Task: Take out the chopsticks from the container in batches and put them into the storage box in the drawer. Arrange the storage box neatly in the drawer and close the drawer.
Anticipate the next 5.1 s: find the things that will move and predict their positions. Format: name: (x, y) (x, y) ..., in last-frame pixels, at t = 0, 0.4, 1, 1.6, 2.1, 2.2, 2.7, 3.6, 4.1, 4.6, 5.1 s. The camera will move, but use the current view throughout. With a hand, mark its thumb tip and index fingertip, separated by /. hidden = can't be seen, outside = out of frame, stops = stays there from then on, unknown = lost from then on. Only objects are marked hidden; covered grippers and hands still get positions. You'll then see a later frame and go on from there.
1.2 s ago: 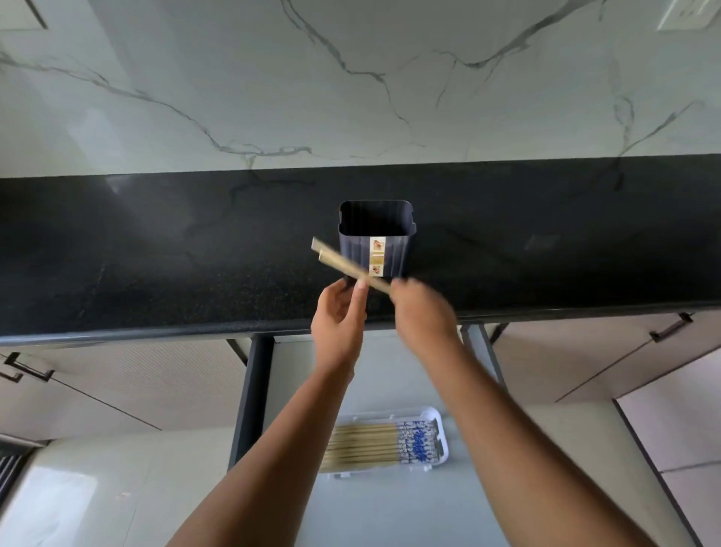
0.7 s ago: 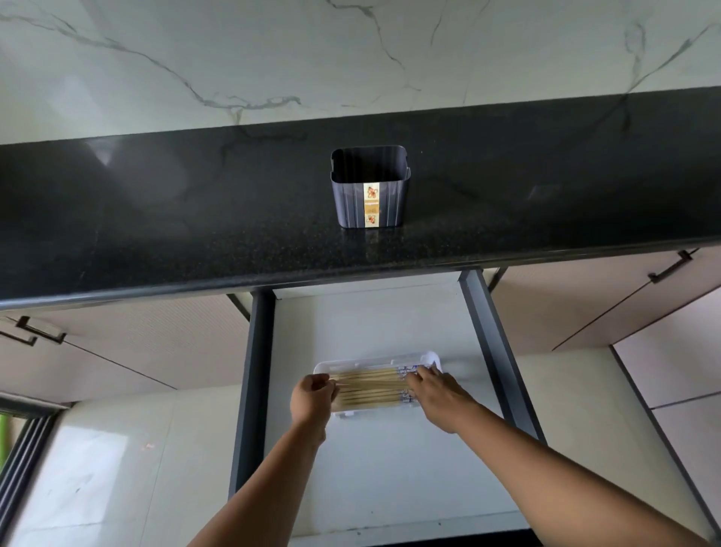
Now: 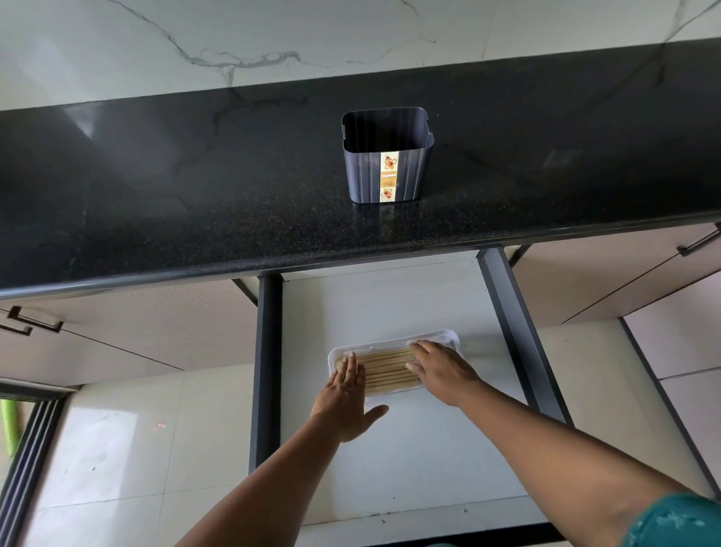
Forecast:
left hand: (384, 405)/(358, 358) (376, 405)/(363, 364) (335, 353)/(327, 358) (320, 352)/(333, 368) (324, 362)/(338, 385) (326, 360)/(341, 383) (321, 362)/(335, 380) (327, 349)/(336, 364) (323, 345)/(326, 359) (336, 351)/(324, 357) (336, 400)/(334, 385)
right hand: (409, 367)/(410, 344) (407, 391)/(417, 355) (401, 386)/(422, 348) (472, 321)/(454, 341) (478, 331)/(463, 360) (477, 333)/(462, 360) (470, 331)/(467, 352) (464, 323)/(460, 345) (466, 315)/(459, 334) (464, 330)/(465, 343) (467, 382)/(467, 375)

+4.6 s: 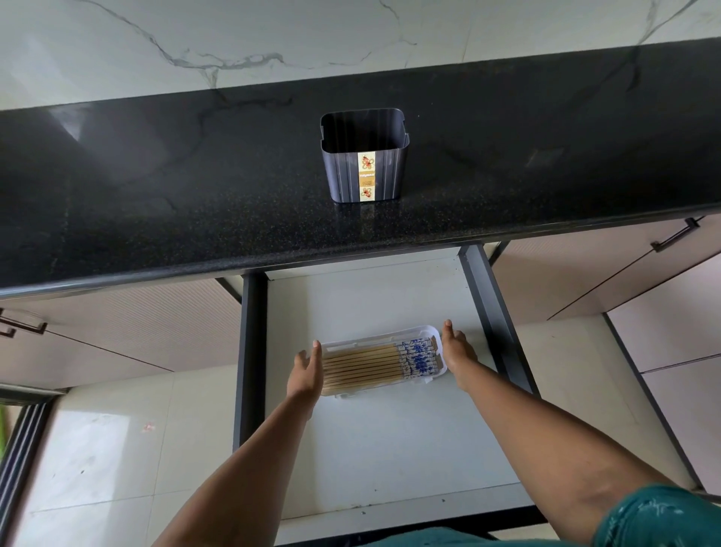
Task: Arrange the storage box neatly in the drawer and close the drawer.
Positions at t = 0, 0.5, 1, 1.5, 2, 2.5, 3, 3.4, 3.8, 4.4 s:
white plastic storage box: (380, 361) (383, 368) (384, 383) (384, 383) (384, 383) (384, 383) (384, 383) hidden hidden hidden
kitchen drawer with black handle: (380, 378) (380, 378) (380, 378) (380, 378) (387, 386) (380, 344) (372, 301) (368, 282) stops
left hand: (319, 347)/(308, 354) (318, 396)/(317, 381) (345, 401)/(321, 387) (343, 484)/(339, 438) outside (347, 523)/(318, 468) (324, 403)/(310, 348) (325, 324)/(286, 294) (315, 282)/(313, 278) (321, 286)/(307, 272)
right hand: (444, 325)/(446, 338) (447, 376)/(447, 369) (449, 357)/(459, 338) (457, 443)/(453, 418) outside/(450, 542) (410, 506)/(435, 455) (411, 390)/(414, 341) (413, 311)/(417, 287) (402, 278)/(402, 266) (399, 267)/(405, 255)

